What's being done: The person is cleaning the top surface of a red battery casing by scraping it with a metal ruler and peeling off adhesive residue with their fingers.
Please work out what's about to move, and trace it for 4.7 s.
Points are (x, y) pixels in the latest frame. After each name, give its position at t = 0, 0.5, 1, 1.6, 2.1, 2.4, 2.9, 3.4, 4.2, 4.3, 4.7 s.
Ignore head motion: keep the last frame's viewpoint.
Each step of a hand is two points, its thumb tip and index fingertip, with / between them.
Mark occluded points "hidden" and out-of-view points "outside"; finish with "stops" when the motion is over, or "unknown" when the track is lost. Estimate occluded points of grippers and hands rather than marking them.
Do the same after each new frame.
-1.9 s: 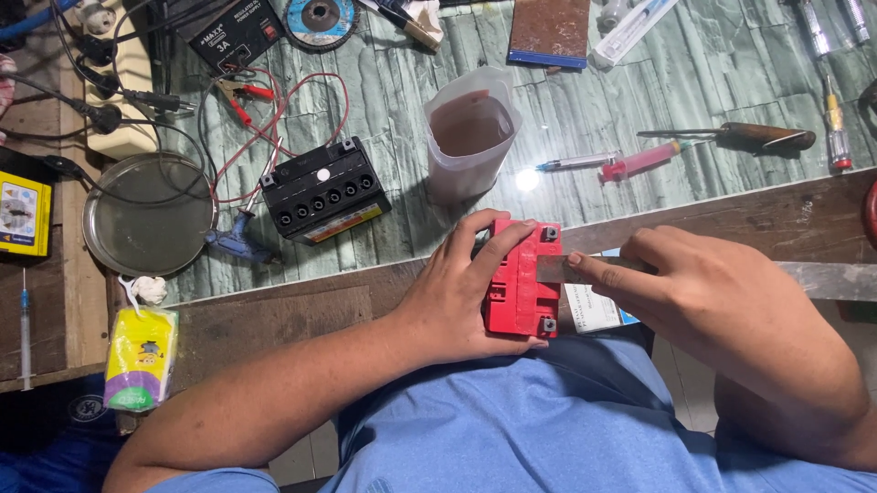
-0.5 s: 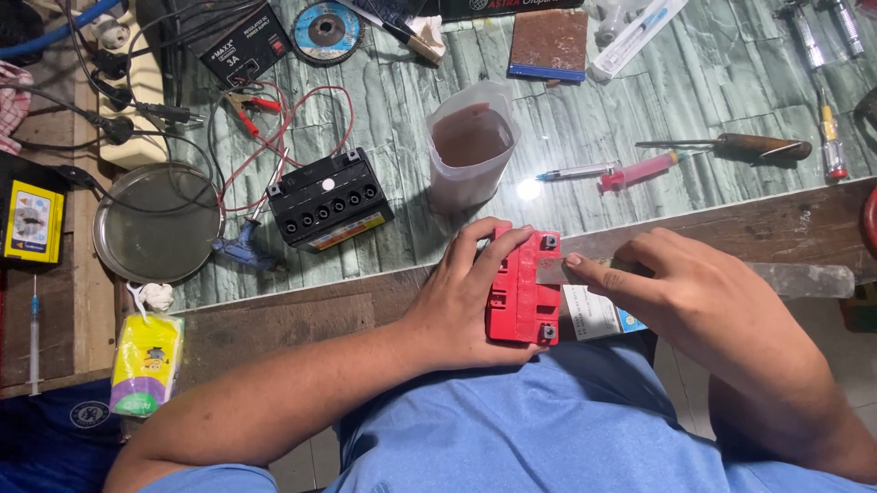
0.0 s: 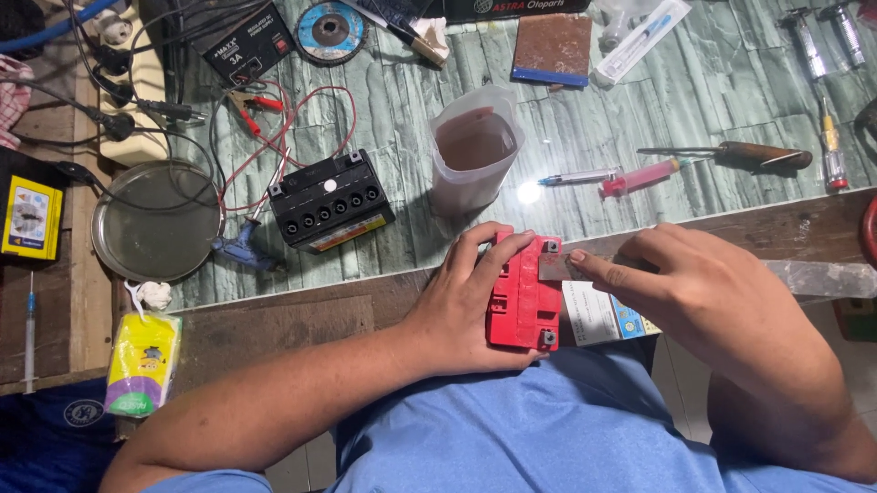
metal ruler: (710, 274) (705, 266) (708, 279) (708, 274) (718, 264) (684, 259) (666, 273) (640, 280) (642, 270) (638, 266) (607, 243)
left hand: (536, 357)/(526, 236) (534, 357)/(526, 235) (539, 361)/(525, 232) (541, 361)/(526, 233) (539, 367)/(513, 220) (534, 365)/(509, 214) (527, 364)/(506, 214) (495, 348)/(514, 244) (505, 303)/(527, 248) (505, 303)/(527, 248) (507, 299)/(534, 246)
right hand: (622, 283)/(577, 260) (616, 270)/(579, 240) (619, 291)/(567, 267) (612, 285)/(567, 263) (622, 283)/(598, 242) (620, 271)/(595, 221) (579, 291)/(540, 220) (593, 283)/(552, 246) (603, 281)/(558, 261) (598, 276)/(562, 265) (561, 271)/(573, 264)

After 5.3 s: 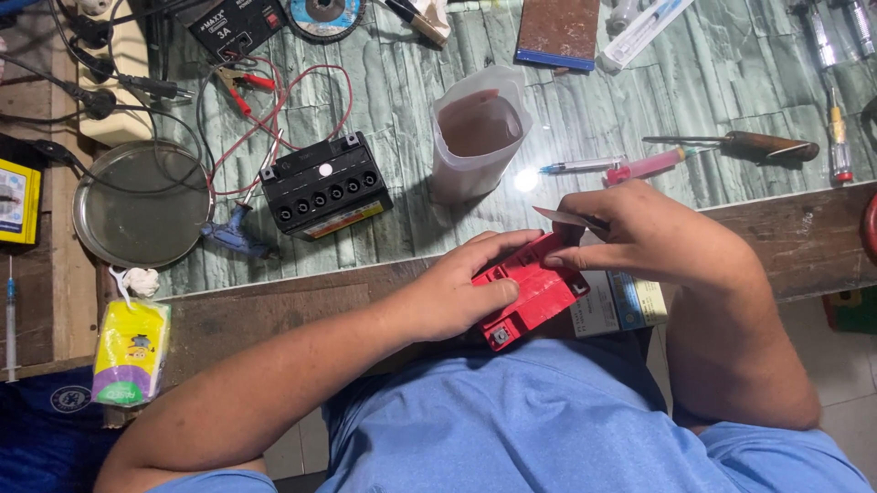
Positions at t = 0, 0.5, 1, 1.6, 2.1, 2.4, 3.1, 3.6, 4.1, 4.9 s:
red-topped battery: (529, 290) (529, 291) (529, 296) (530, 298) (505, 306) (497, 300) (502, 300) stops
metal ruler: (603, 226) (601, 242) (604, 252) (647, 290) (631, 340) (599, 351) (657, 369) (679, 266) (688, 249) (709, 237)
left hand: (516, 287)/(537, 236) (523, 280)/(536, 238) (523, 280)/(542, 251) (496, 355)/(513, 253) (458, 310)/(509, 245) (459, 299)/(495, 223) (472, 319)/(505, 225) (468, 312)/(500, 218) (512, 293)/(516, 226) (514, 289)/(519, 226)
right hand: (555, 267)/(567, 246) (569, 258)/(535, 238) (570, 271)/(550, 248) (610, 302)/(557, 250) (611, 350)/(554, 309) (580, 369)/(517, 309) (611, 409)/(578, 335) (582, 316)/(598, 290) (566, 288)/(595, 288) (544, 276)/(589, 296)

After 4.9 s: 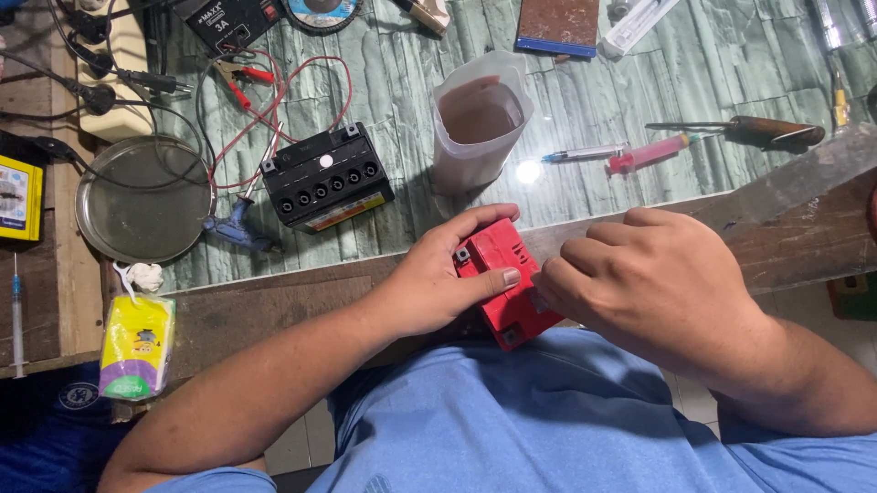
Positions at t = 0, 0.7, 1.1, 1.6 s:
metal ruler: (713, 222) (642, 250) (703, 249) (705, 231)
right hand: (546, 264)/(591, 283) (551, 265)/(580, 279) (558, 270)/(609, 292) (550, 259)/(597, 286)

